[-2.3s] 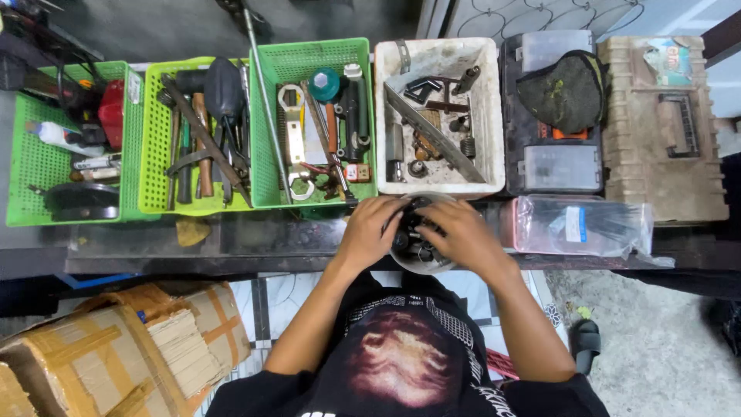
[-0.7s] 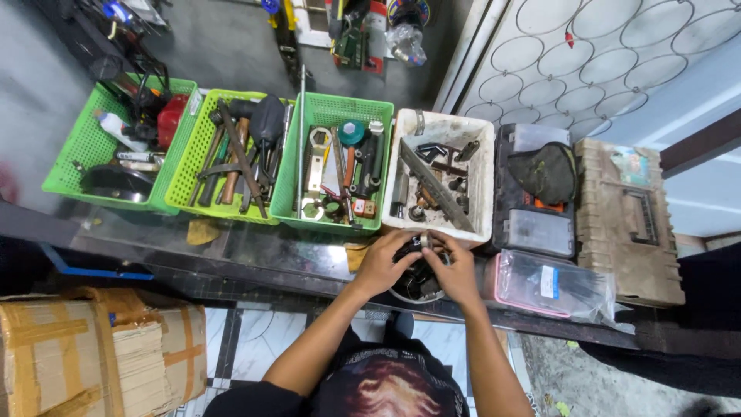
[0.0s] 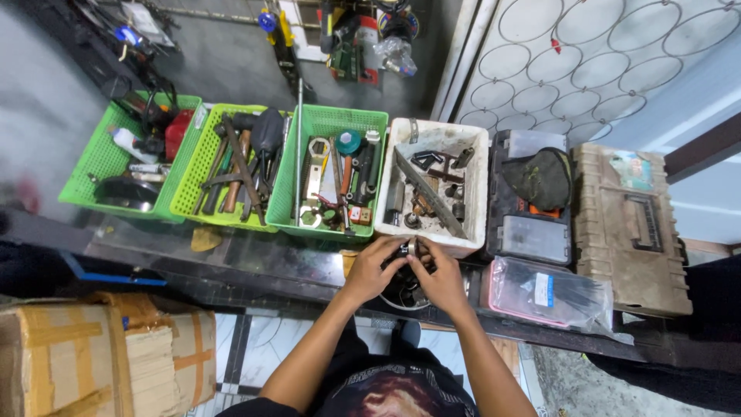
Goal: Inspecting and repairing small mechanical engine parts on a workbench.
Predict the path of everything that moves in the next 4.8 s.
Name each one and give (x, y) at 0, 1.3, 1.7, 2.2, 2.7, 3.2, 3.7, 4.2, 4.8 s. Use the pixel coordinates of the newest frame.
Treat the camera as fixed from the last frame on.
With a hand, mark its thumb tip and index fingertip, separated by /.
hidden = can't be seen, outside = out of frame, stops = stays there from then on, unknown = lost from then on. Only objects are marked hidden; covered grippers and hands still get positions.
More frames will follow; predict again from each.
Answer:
left hand: (405, 260)/(404, 240) (403, 260)/(402, 235) (403, 261)/(398, 234) (398, 259)/(400, 238) (395, 257)/(397, 244) (393, 261)/(402, 241) (396, 256)/(396, 242) (386, 281)/(385, 278) (397, 291)/(384, 278)
right hand: (411, 258)/(418, 237) (413, 262)/(417, 229) (416, 258)/(420, 234) (412, 263)/(417, 239) (406, 270)/(416, 238) (403, 270)/(412, 240) (409, 261)/(418, 235) (416, 264)/(405, 236) (423, 274)/(427, 258)

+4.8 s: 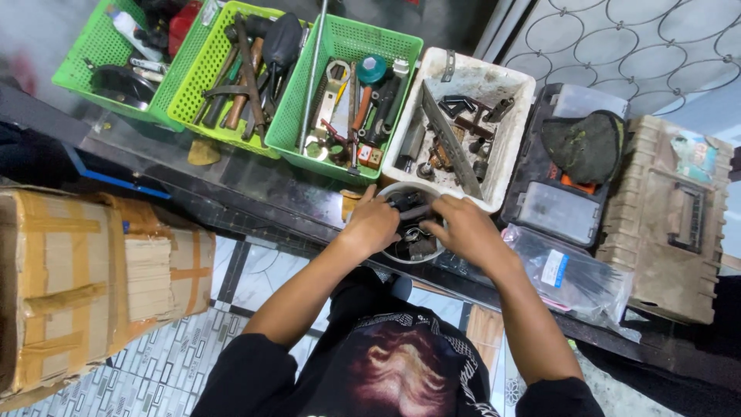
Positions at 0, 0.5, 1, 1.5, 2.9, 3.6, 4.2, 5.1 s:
dark metal puller with tubular center: hidden (422, 235) (417, 239) (412, 199) (376, 177) (370, 98) (383, 101) (382, 100)
left hand: (396, 241)/(385, 226) (395, 241)/(385, 226) (396, 237)/(388, 221) (411, 216)/(410, 188) (365, 181)/(364, 157) (350, 100)/(356, 88) (370, 112)/(375, 109) (369, 104)/(372, 94)
right hand: (425, 228)/(434, 213) (429, 253)/(428, 233) (429, 248)/(423, 228) (422, 217)/(422, 199) (374, 190)/(379, 160) (352, 100)/(362, 66) (380, 87)/(383, 83) (386, 85)/(386, 80)

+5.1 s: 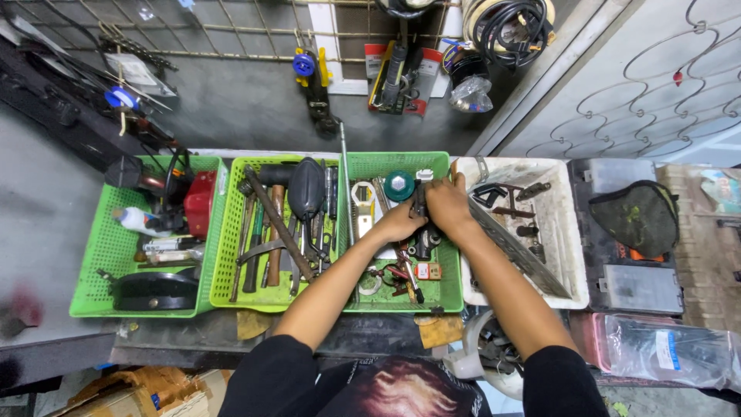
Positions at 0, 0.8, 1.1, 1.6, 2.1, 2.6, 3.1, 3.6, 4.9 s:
left hand: (425, 221)/(419, 206) (429, 241)/(426, 217) (446, 270)/(446, 245) (500, 326)/(501, 304) (514, 351)/(514, 331) (514, 352)/(517, 335) (514, 352)/(516, 336) (543, 370)/(533, 340) (537, 377)/(538, 350)
right hand: (435, 198)/(432, 191) (444, 250)/(448, 223) (465, 276)/(471, 250) (541, 336)/(545, 310) (523, 386)/(524, 373) (510, 374)/(512, 369) (525, 384)/(520, 371) (558, 359)/(554, 344) (567, 387)/(559, 365)

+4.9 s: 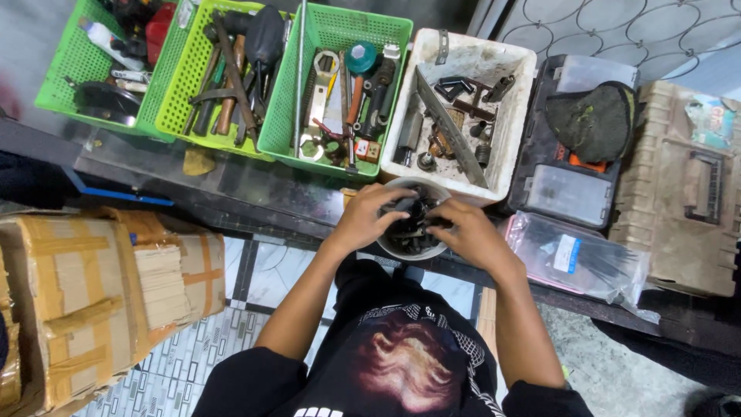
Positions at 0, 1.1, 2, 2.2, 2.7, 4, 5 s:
long black metal tool: hidden hidden (432, 218) (434, 216) (416, 205) (423, 211) (421, 203)
left hand: (406, 218)/(412, 193) (403, 222)/(412, 199) (414, 226)/(411, 196) (421, 239)/(415, 201) (400, 217)/(393, 180) (407, 221)/(406, 200) (408, 216)/(402, 199)
right hand: (431, 233)/(431, 215) (410, 241)/(425, 238) (448, 215)/(458, 213) (473, 210)/(477, 211) (459, 207)/(452, 199) stops

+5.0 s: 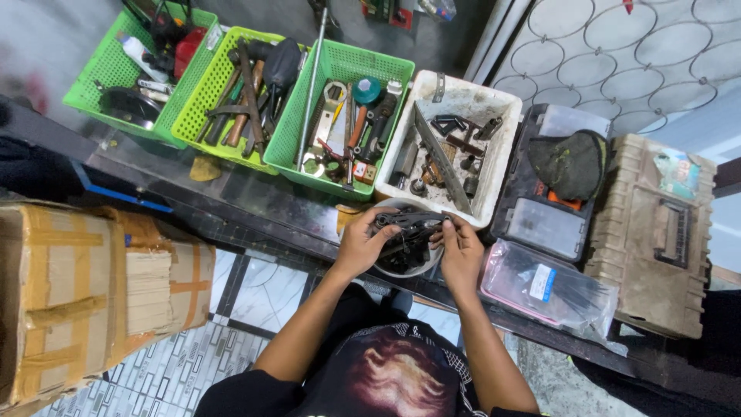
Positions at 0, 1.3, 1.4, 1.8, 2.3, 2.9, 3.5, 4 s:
long black metal tool: (411, 219) (350, 91) (347, 83) (342, 108) (334, 126) (320, 106) (318, 104) (322, 97)
left hand: (398, 228)/(394, 212) (320, 89)/(323, 72) (316, 82)/(321, 70) (314, 92)/(319, 90) (293, 75)/(302, 71) (281, 73)/(296, 69) (278, 72)/(294, 67) (281, 67)/(291, 64)
right hand: (447, 224)/(444, 215) (326, 70)/(335, 70) (315, 72)/(323, 66) (321, 86)/(324, 89) (320, 113)/(331, 116) (311, 95)/(318, 99) (316, 90)/(319, 91) (311, 83)/(317, 82)

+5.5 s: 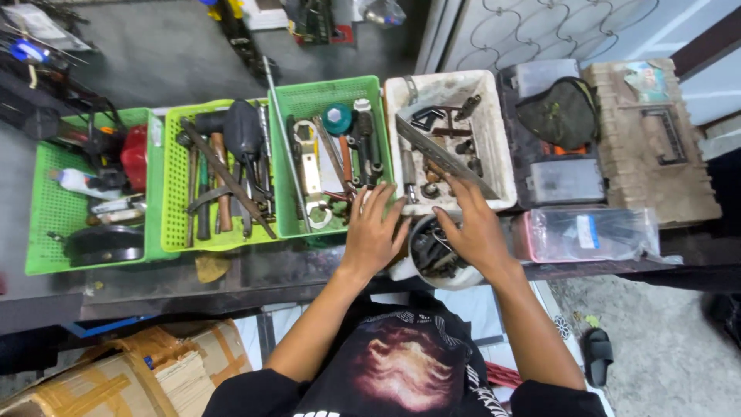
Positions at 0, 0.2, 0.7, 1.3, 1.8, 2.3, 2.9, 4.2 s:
short dark gray metal cylinder: hidden hidden hidden (463, 228) (471, 239) (472, 234) (478, 240) hidden
left hand: (407, 221)/(402, 199) (429, 235)/(425, 211) (433, 239)/(437, 217) (452, 250)/(438, 225) (438, 255)/(441, 235) (435, 246)/(437, 239) (426, 245)/(423, 232) (440, 252)/(434, 229)
right hand: (437, 210)/(449, 175) (450, 226)/(458, 209) (452, 267)/(441, 243) (470, 232)/(470, 207) (475, 238)/(480, 216) (468, 240)/(481, 218) (472, 242)/(478, 217) (466, 269)/(453, 262)

